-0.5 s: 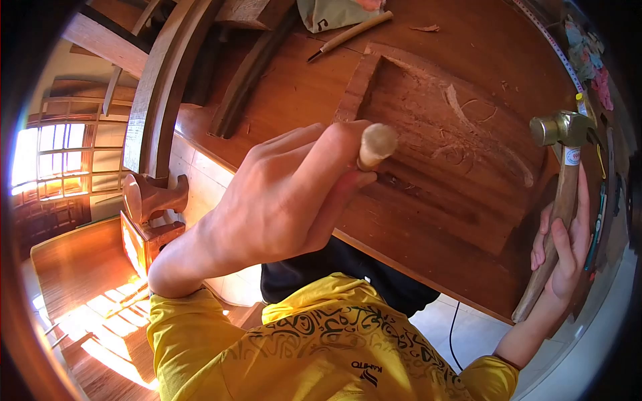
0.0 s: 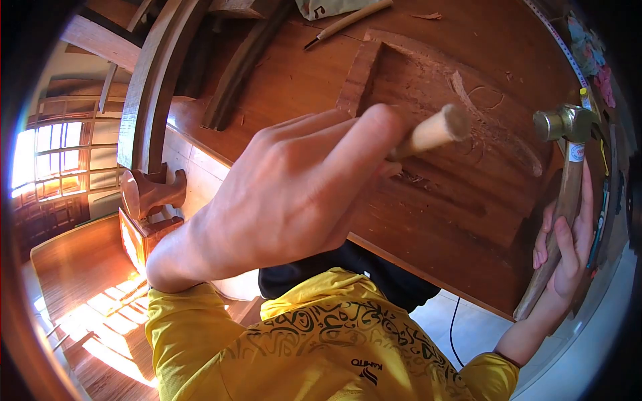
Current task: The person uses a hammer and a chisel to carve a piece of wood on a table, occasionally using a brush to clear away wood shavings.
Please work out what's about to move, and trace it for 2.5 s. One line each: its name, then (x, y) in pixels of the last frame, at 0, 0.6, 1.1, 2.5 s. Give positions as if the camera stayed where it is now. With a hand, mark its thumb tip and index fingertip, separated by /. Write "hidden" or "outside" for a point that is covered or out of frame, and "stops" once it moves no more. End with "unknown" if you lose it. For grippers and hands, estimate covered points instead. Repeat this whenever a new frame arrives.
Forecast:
wooden-handled chisel: (419, 138) (303, 116) (315, 156) (347, 143)
claw hammer with wooden handle: (572, 182) (564, 184) (566, 182) (559, 185)
left hand: (366, 160)/(384, 144) (316, 134)/(317, 110) (333, 164)/(345, 150) (337, 163)/(352, 152)
right hand: (564, 211)/(580, 161) (557, 217)/(570, 162) (559, 216)/(574, 163) (546, 223)/(566, 162)

